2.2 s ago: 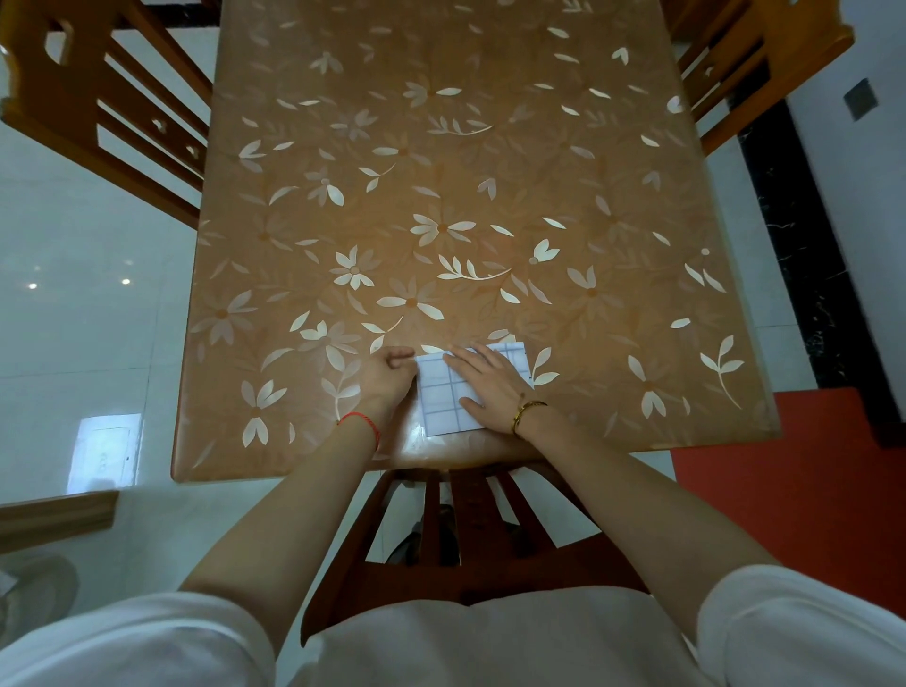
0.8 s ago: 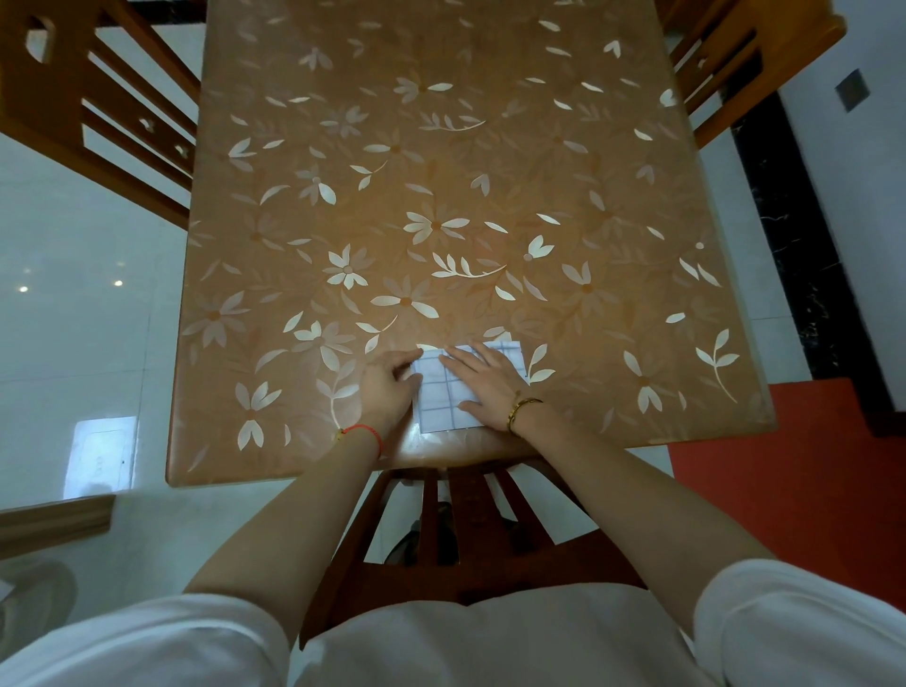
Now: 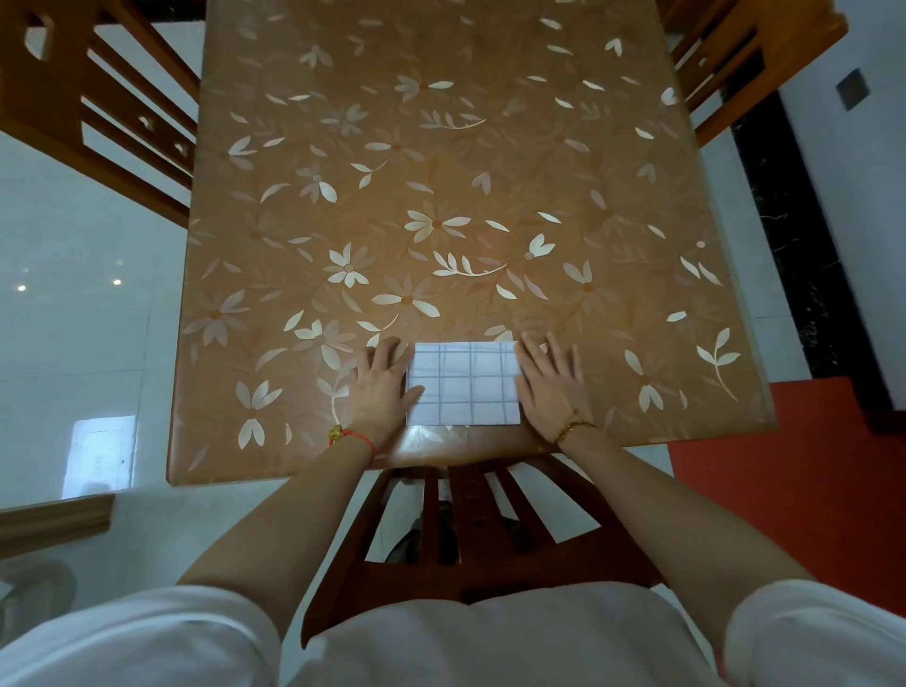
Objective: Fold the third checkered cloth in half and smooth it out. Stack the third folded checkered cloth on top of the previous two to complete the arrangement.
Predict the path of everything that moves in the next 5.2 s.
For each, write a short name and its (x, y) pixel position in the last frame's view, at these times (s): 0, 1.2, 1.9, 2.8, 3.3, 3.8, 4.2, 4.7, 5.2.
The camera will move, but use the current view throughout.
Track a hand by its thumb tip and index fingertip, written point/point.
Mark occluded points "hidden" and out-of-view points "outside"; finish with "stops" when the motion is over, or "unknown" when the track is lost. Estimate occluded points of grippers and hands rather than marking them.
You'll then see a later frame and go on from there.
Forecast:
white checkered cloth: (463, 382) (463, 382) (464, 383) (558, 389) (781, 531) outside outside outside outside
left hand: (419, 387)/(409, 348) (404, 414)/(401, 400) (431, 392)/(420, 387) (532, 383)/(545, 377) (729, 497)/(748, 487) outside outside outside outside
right hand: (519, 374)/(520, 344) (465, 371)/(461, 336) (519, 391)/(515, 386) (584, 397)/(571, 396) (825, 568)/(831, 569) outside outside outside outside

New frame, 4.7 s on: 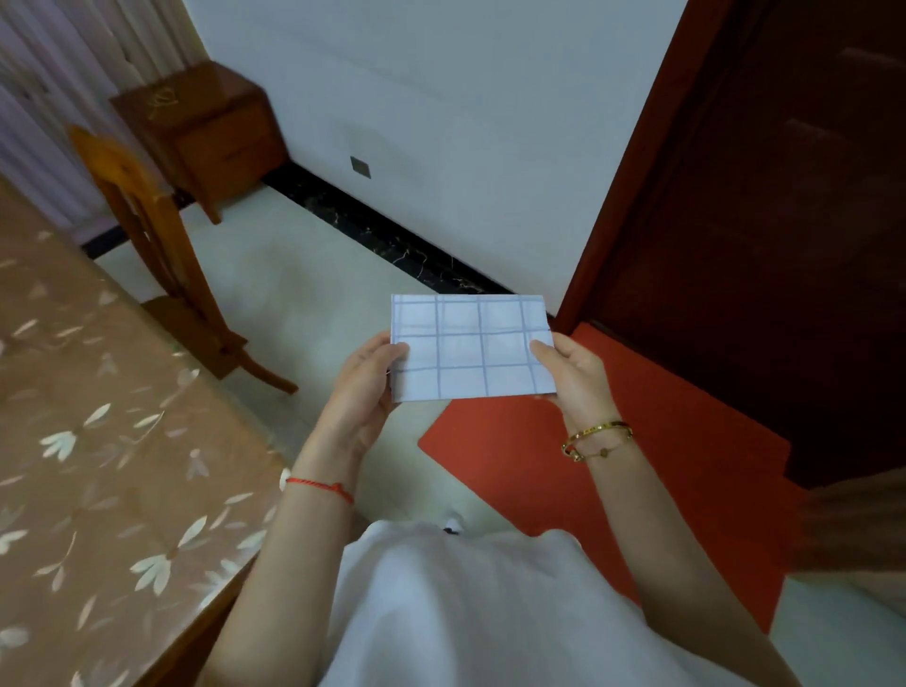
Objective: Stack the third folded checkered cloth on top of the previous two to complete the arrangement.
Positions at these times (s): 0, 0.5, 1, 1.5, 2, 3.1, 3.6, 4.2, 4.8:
white checkered cloth: (471, 347) (452, 214) (429, 123) (373, 97) (294, 42) outside outside outside outside
left hand: (407, 352)/(423, 337) (402, 224)/(413, 210) (391, 141)/(397, 132) (342, 111)/(344, 102) (261, 56)/(263, 52) (125, 3)/(123, 2) outside outside outside
right hand: (534, 345)/(520, 337) (501, 208)/(490, 204) (466, 105)/(463, 123) (403, 83)/(402, 93) (320, 26)/(320, 34) outside outside outside outside

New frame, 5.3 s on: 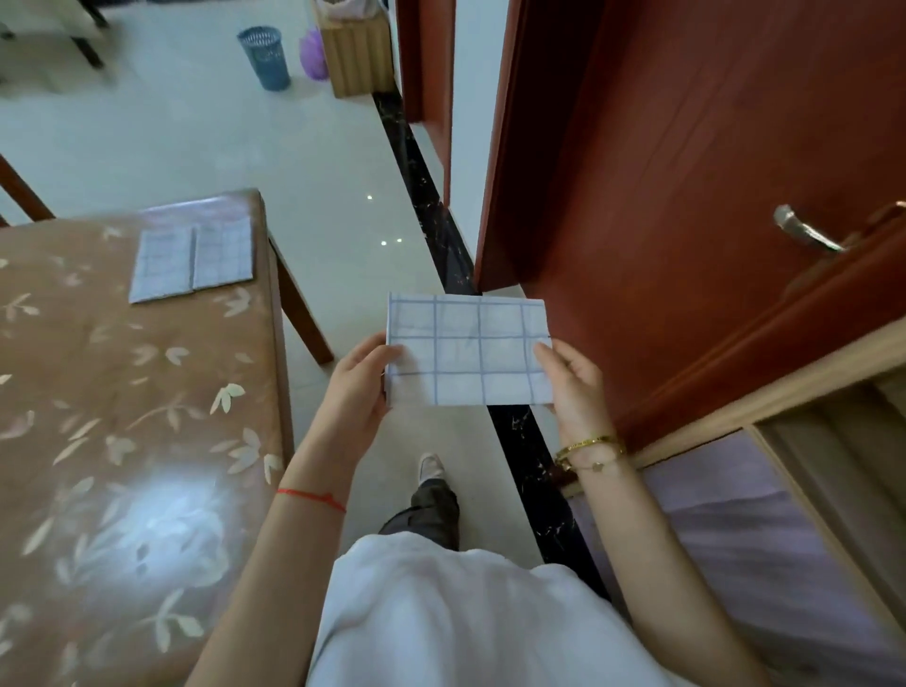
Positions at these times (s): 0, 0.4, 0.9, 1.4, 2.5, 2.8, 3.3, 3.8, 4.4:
white checkered cloth: (469, 350) (412, 216) (347, 147) (295, 93) (132, 130) (95, 157) (60, 223) (93, 261) (93, 267)
left hand: (401, 352)/(418, 335) (357, 221)/(369, 208) (302, 160)/(309, 138) (264, 115)/(252, 112) (112, 157)/(91, 160) (90, 192)/(58, 198) (72, 254)/(36, 269) (98, 291)/(73, 304) (90, 295)/(76, 304)
right hand: (533, 341)/(536, 367) (459, 198)/(468, 232) (382, 122)/(390, 152) (317, 55)/(331, 86) (143, 98)/(144, 102) (101, 118)/(116, 131) (70, 191)/(66, 198) (101, 226)/(103, 230) (103, 225)/(100, 237)

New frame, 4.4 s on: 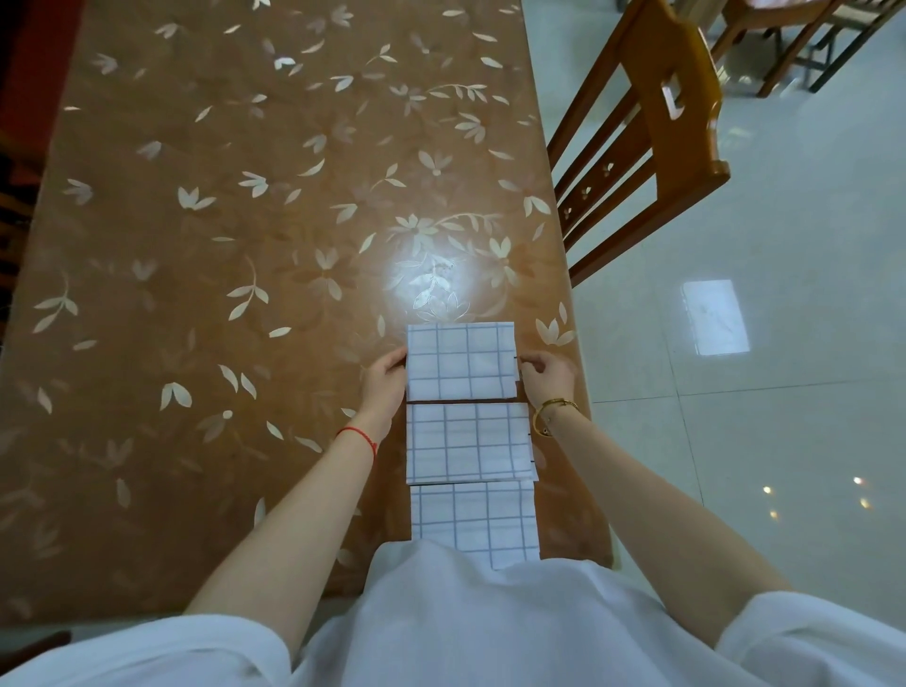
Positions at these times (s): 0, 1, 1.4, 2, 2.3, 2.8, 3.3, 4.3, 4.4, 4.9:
left hand: (407, 372)/(409, 351) (400, 437)/(404, 414) (398, 439)/(402, 414) (401, 502)/(403, 482) (413, 500)/(413, 478) (397, 391)/(394, 370) (418, 370)/(407, 353) (392, 428)/(394, 407) (391, 440)/(393, 419) (405, 484)/(405, 460)
right hand: (529, 366)/(519, 357) (545, 424)/(530, 413) (551, 423)/(537, 408) (555, 491)/(542, 478) (557, 490)/(544, 477) (569, 375)/(550, 363) (536, 355)/(513, 348) (553, 407)/(539, 402) (566, 424)/(545, 411) (563, 478)/(537, 460)

